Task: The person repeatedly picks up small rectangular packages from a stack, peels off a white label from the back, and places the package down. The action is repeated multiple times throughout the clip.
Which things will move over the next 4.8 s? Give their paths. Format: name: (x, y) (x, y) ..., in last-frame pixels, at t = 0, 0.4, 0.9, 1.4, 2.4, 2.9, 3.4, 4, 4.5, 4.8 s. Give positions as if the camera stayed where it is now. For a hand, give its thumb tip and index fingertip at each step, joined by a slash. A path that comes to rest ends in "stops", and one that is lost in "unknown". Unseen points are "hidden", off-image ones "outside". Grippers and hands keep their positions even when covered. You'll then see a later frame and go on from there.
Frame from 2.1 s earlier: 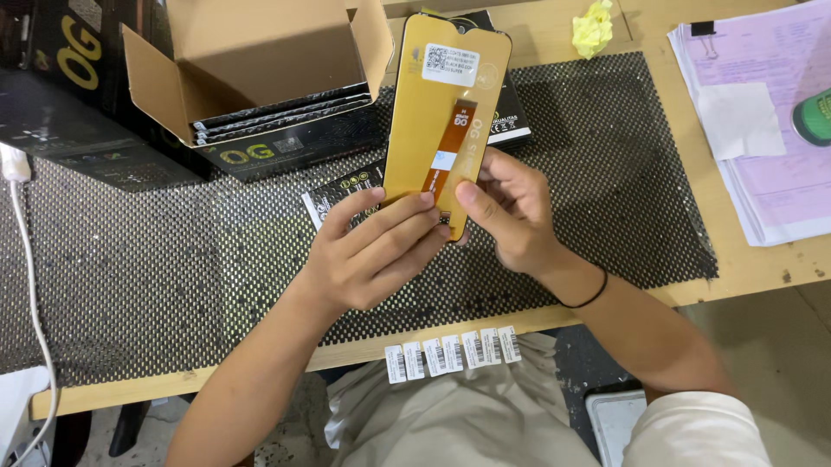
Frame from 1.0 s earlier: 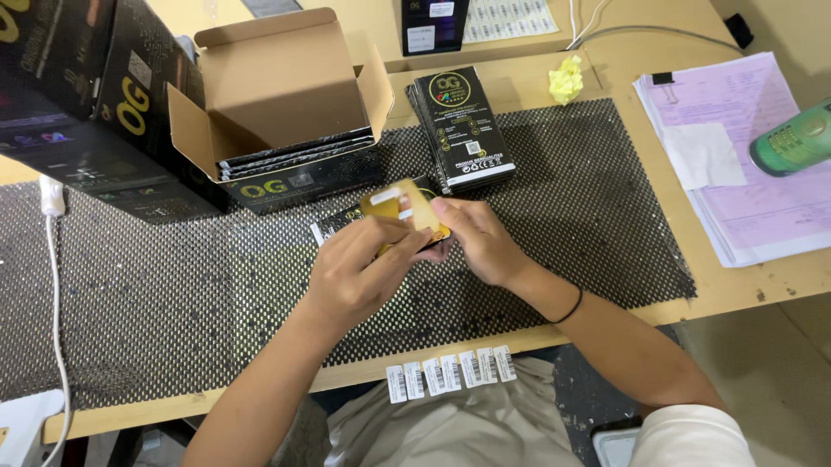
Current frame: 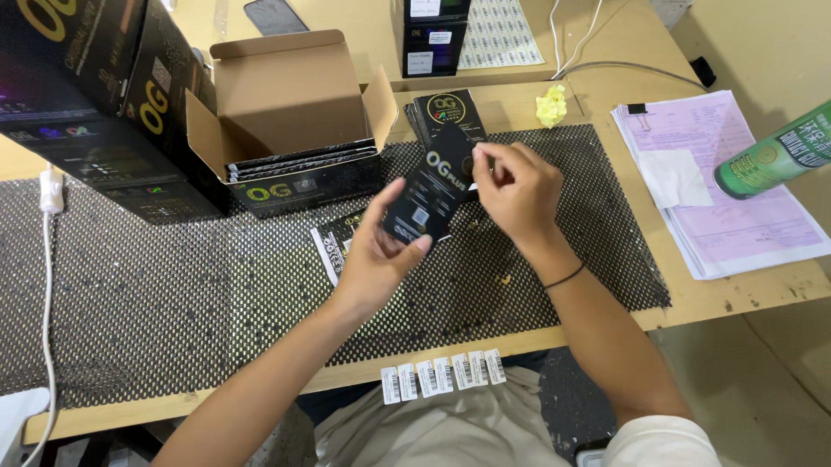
yellow-backed phone screen: (430, 185) (399, 158) (391, 135) (408, 141) (427, 186) (434, 240) (433, 232) (428, 176) (424, 170) (426, 177)
left hand: (428, 242)/(397, 176) (408, 220)/(389, 192) (395, 221)/(345, 153) (397, 234)/(369, 167) (405, 225)/(405, 187) (388, 219)/(415, 217) (388, 210)/(403, 237) (372, 190)/(404, 190) (379, 200)/(400, 175) (381, 200)/(403, 176)
right hand: (479, 153)/(476, 151) (428, 269)/(425, 272) (530, 191)/(526, 187) (543, 205)/(541, 189) (505, 157)/(505, 162) (497, 162)/(489, 170) (506, 164)/(504, 177) (511, 139)/(515, 145) (398, 244)/(394, 232) (442, 177)/(432, 171)

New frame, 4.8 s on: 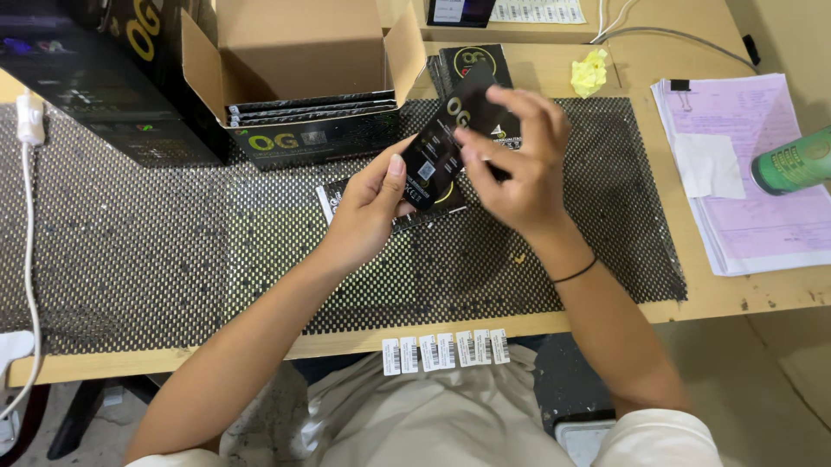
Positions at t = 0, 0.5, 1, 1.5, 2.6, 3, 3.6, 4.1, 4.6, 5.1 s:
yellow-backed phone screen: (451, 139) (443, 158) (465, 202) (430, 144) (417, 137) (408, 144) (413, 170) (410, 169) (410, 169) (439, 182)
white barcode label: (500, 346) (500, 346) (500, 346) (500, 346) (477, 162) (468, 176) (422, 193) (410, 191) (412, 186) (433, 202)
left hand: (399, 161)/(424, 136) (372, 145)/(405, 151) (451, 220)/(465, 199) (450, 236)/(418, 142) (417, 184)/(395, 117) (433, 182)/(401, 141) (355, 160)/(416, 159) (343, 181)/(410, 161) (374, 162)/(409, 162) (442, 201)/(442, 159)
right hand: (468, 141)/(458, 134) (488, 143)/(505, 122) (477, 153)/(476, 143) (497, 329)/(493, 304) (461, 170)/(495, 177) (452, 202)/(482, 181) (426, 187)/(435, 159) (420, 181)/(455, 153) (404, 190)/(421, 142) (459, 158)/(468, 86)

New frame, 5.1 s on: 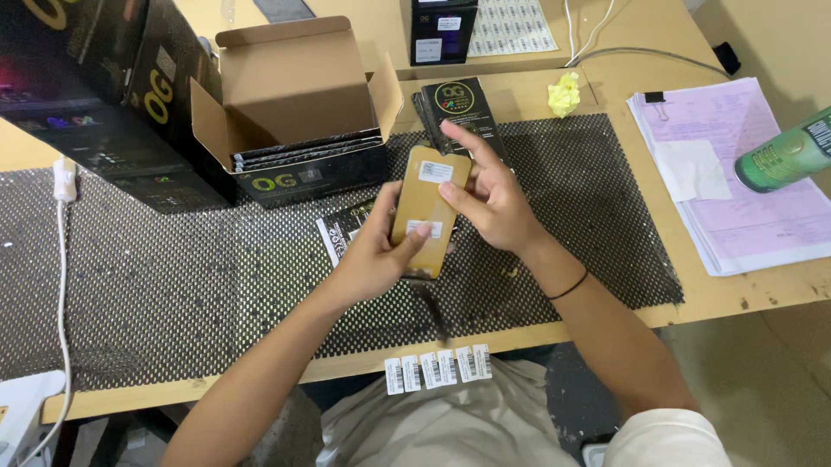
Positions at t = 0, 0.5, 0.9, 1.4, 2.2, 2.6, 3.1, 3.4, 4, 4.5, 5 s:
yellow-backed phone screen: (427, 211) (492, 141) (497, 128) hidden hidden hidden hidden hidden hidden hidden hidden
yellow-backed phone screen: hidden hidden hidden hidden hidden hidden hidden hidden (471, 156) (447, 215) (440, 181)
black OG pouch: (353, 230) (393, 228) (382, 207) (381, 200) (330, 154) hidden hidden hidden hidden hidden hidden
black OG pouch: (465, 123) (465, 123) (465, 123) (465, 123) (467, 140) (510, 109) (400, 205) (387, 225) (386, 217) (369, 221) (369, 221)
white barcode label: (423, 230) (482, 151) (486, 139) hidden hidden hidden hidden hidden hidden hidden hidden
left hand: (430, 228)/(428, 190) (438, 259)/(399, 182) (444, 236)/(390, 163) (425, 218)/(368, 141) (328, 132)/(319, 136) (367, 178)/(359, 155) (440, 235)/(383, 143) (432, 239)/(432, 182) (426, 233)/(418, 170) (429, 233)/(433, 232) (434, 239)/(424, 221)
right hand: (444, 188)/(447, 124) (526, 125)/(543, 93) (531, 124)/(567, 93) (428, 204)/(424, 175) (470, 153)/(472, 113) (524, 125)/(534, 111) (416, 281)/(407, 240) (462, 201)/(459, 204) (512, 138)/(511, 143) (468, 200)/(469, 186) (450, 222)/(449, 215)

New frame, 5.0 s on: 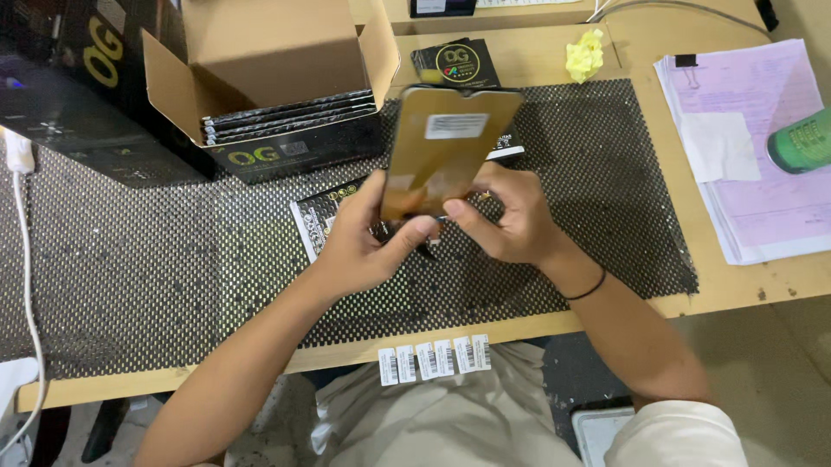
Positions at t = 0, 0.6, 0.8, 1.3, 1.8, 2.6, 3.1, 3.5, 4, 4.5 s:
yellow-backed phone screen: (441, 153) (463, 114) (455, 115) (443, 118) (465, 104) (489, 82) (478, 97) (449, 103) (417, 137) (414, 162)
left hand: (434, 221)/(422, 200) (424, 214)/(439, 251) (411, 211)/(444, 247) (447, 227)/(447, 226) (438, 212)/(454, 218) (459, 279)/(461, 259) (451, 283)/(450, 260) (439, 237)/(453, 237) (421, 230)/(428, 233) (425, 239)/(434, 229)
right hand: (452, 201)/(451, 193) (466, 192)/(461, 179) (464, 190)/(457, 173) (451, 189)/(442, 169) (472, 180)/(469, 160) (504, 129)/(498, 109) (496, 138)/(493, 118) (468, 163)/(463, 136) (450, 210)/(434, 182) (451, 215)/(428, 198)

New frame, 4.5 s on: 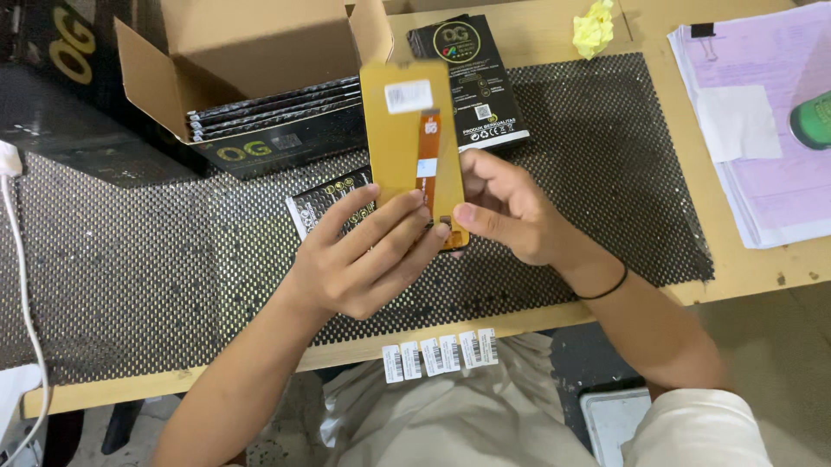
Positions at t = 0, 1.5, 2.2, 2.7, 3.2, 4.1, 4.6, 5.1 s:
yellow-backed phone screen: (415, 156) (446, 144) (365, 70) (411, 79) (428, 99) (437, 154) (433, 206) (418, 215)
left hand: (430, 238)/(439, 227) (446, 211)/(417, 138) (389, 183)/(338, 142) (389, 206)/(360, 125) (400, 219)/(380, 141) (403, 199)/(401, 137) (374, 170)/(401, 165) (363, 156)/(387, 153)
right hand: (457, 212)/(432, 192) (502, 104)/(504, 100) (539, 155)/(538, 142) (557, 174)/(570, 154) (561, 175)/(567, 157) (533, 127)/(541, 140) (532, 138)/(535, 151) (515, 173)/(515, 178)

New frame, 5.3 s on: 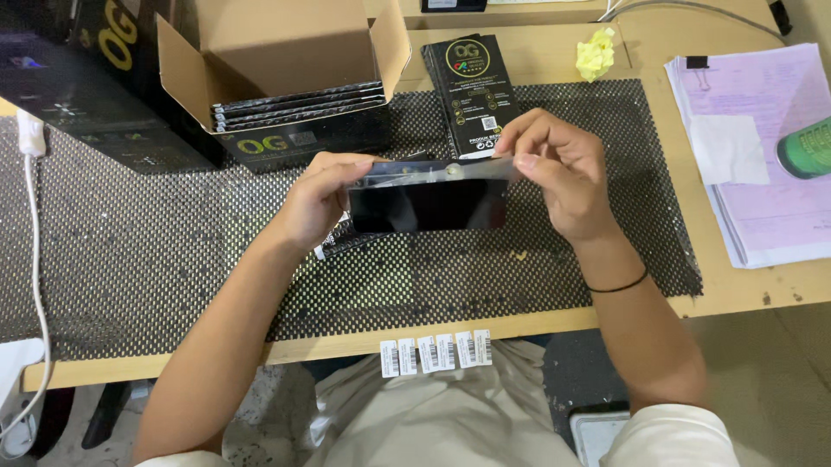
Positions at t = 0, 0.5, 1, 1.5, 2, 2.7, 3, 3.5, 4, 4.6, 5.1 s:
yellow-backed phone screen: (427, 204) (445, 156) (441, 143) (447, 143) (448, 181) (420, 142) (409, 146) (413, 134) (418, 144) (423, 184) (418, 188)
white barcode label: (483, 346) (483, 346) (483, 346) (483, 346) (483, 346) (483, 346) (484, 341) (460, 175) (470, 128) (471, 129) (426, 214)
left hand: (379, 162)/(406, 160) (381, 156)/(409, 149) (386, 164)/(420, 139) (398, 178)/(423, 144) (384, 170)/(430, 169) (431, 225)/(422, 152) (427, 212)/(406, 148) (411, 222)/(386, 120) (411, 199)/(403, 138) (440, 220)/(425, 172) (395, 169)/(417, 179)
right hand: (522, 161)/(519, 171) (540, 130)/(543, 143) (444, 198)/(428, 180) (491, 121)/(473, 106) (496, 157)/(509, 145) (494, 304)/(497, 288) (481, 336)/(491, 340) (444, 239)/(461, 206) (436, 205)/(460, 157) (457, 172)/(460, 156) (421, 208)/(411, 175)

